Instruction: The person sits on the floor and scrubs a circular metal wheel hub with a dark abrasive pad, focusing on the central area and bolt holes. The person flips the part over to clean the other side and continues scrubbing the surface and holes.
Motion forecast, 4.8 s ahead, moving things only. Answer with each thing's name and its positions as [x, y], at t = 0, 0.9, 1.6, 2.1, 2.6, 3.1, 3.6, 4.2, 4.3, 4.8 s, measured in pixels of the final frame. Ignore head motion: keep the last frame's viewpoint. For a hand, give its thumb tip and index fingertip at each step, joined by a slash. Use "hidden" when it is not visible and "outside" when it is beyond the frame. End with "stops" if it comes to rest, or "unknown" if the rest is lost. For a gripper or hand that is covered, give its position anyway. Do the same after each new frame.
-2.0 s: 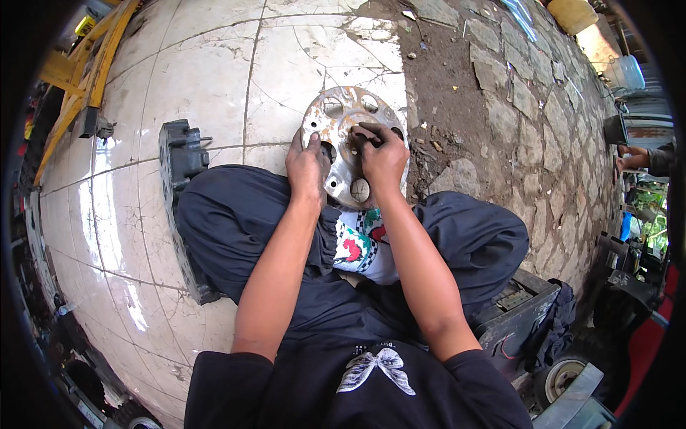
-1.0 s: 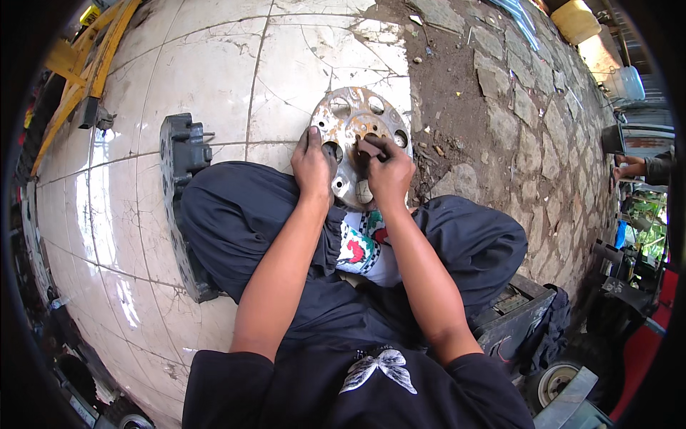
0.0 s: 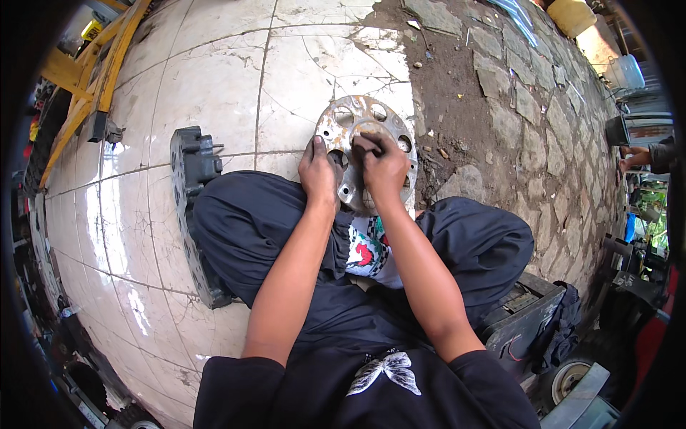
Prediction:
dark folded abrasive pad: [368, 144] [371, 156] [369, 138] [368, 147] [368, 160] [366, 161] [367, 170] [367, 157] [365, 144] [368, 142]
right hand: [373, 154]/[368, 136] [374, 157]/[371, 141] [371, 149]/[369, 133] [372, 153]/[370, 135] [372, 162]/[368, 146] [367, 158]/[363, 143] [370, 168]/[367, 153] [364, 158]/[367, 149] [367, 152]/[364, 140] [354, 141]/[371, 141]

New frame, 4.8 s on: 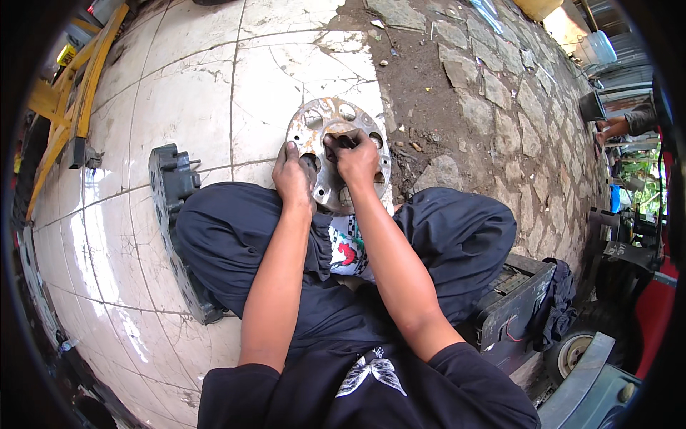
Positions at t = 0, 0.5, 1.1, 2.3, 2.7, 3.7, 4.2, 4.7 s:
dark folded abrasive pad: [341, 143] [339, 149] [349, 164] [342, 145] [346, 149] [344, 151] [351, 165] [342, 165]
right hand: [327, 143]/[344, 142] [322, 151]/[339, 149] [329, 161]/[338, 156] [324, 148]/[335, 146] [327, 148]/[339, 147] [332, 153]/[337, 144] [341, 161]/[341, 153] [336, 163]/[336, 154]

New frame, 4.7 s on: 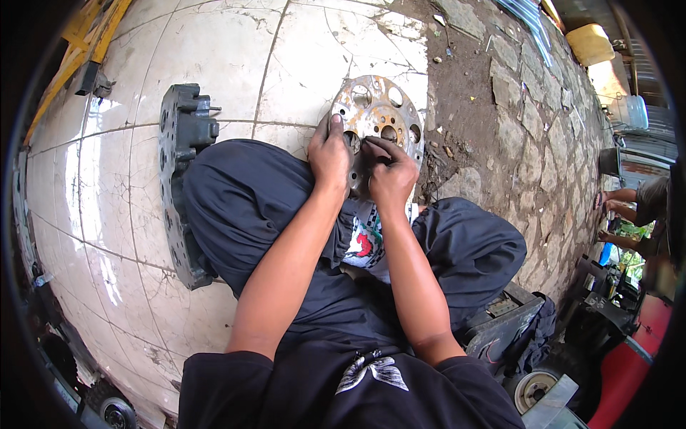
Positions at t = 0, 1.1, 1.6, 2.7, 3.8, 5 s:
dark folded abrasive pad: [376, 152] [381, 145] [373, 133] [374, 150] [381, 123] [390, 125]
right hand: [371, 149]/[373, 139] [380, 146]/[376, 132] [376, 144]/[368, 127] [371, 148]/[369, 134] [370, 120]/[379, 123] [368, 123]/[383, 126]

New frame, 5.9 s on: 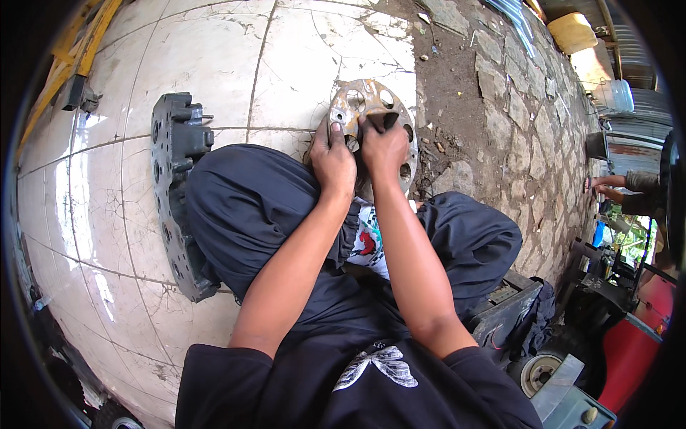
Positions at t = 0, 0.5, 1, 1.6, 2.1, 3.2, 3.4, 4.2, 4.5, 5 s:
dark folded abrasive pad: [382, 121] [380, 114] [380, 106] [393, 132] [388, 141] [371, 141] [387, 111] [385, 126] [384, 117] [381, 140]
right hand: [364, 120]/[375, 124] [364, 116]/[377, 116] [363, 111]/[374, 112] [373, 125]/[380, 129] [368, 131]/[375, 136] [353, 130]/[372, 127] [366, 108]/[380, 111] [364, 120]/[372, 122] [365, 116]/[374, 119] [360, 134]/[369, 136]

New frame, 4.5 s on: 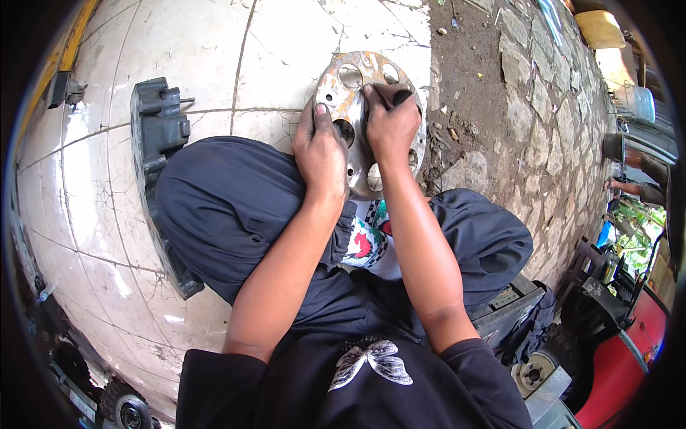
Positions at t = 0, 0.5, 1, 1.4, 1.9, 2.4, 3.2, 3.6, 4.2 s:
dark folded abrasive pad: [391, 97] [386, 124] [390, 123] [387, 128] [382, 113] [388, 101] [385, 134] [391, 143] [381, 124]
right hand: [369, 95]/[379, 98] [362, 117]/[372, 118] [363, 115]/[372, 114] [362, 120]/[370, 121] [358, 109]/[368, 109] [362, 98]/[370, 98] [363, 128]/[371, 124] [366, 136]/[375, 134] [357, 123]/[367, 122]

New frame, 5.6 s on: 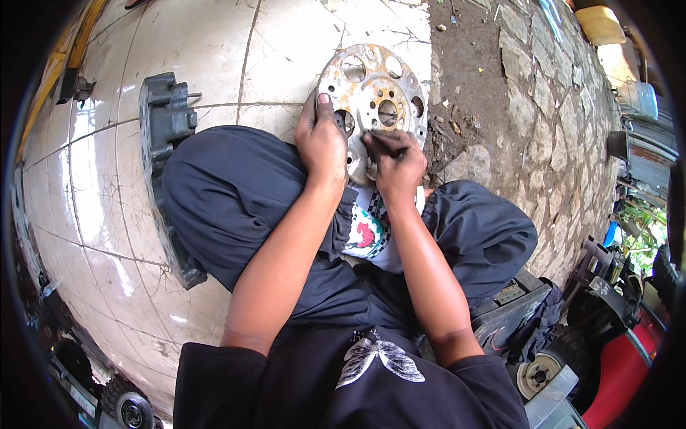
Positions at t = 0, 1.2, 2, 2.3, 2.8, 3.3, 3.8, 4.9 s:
round metal plate with holes: [372, 112] [372, 112] [369, 108] [377, 116] [387, 109] [398, 107] [378, 105] [371, 116]
dark folded abrasive pad: [387, 145] [370, 114] [382, 142] [457, 132] [441, 126] [442, 131] [436, 130] [382, 132]
left hand: [319, 96]/[327, 86] [320, 95]/[329, 87] [313, 91]/[323, 84] [320, 94]/[325, 81] [343, 86]/[337, 79] [370, 78]/[370, 73] [331, 55]/[341, 89] [331, 94]/[338, 94]
right hand: [363, 134]/[375, 131] [361, 113]/[363, 106] [374, 139]/[378, 129] [446, 126]/[443, 117] [428, 125]/[429, 120] [427, 130]/[433, 124] [419, 131]/[428, 123] [369, 135]/[379, 132]

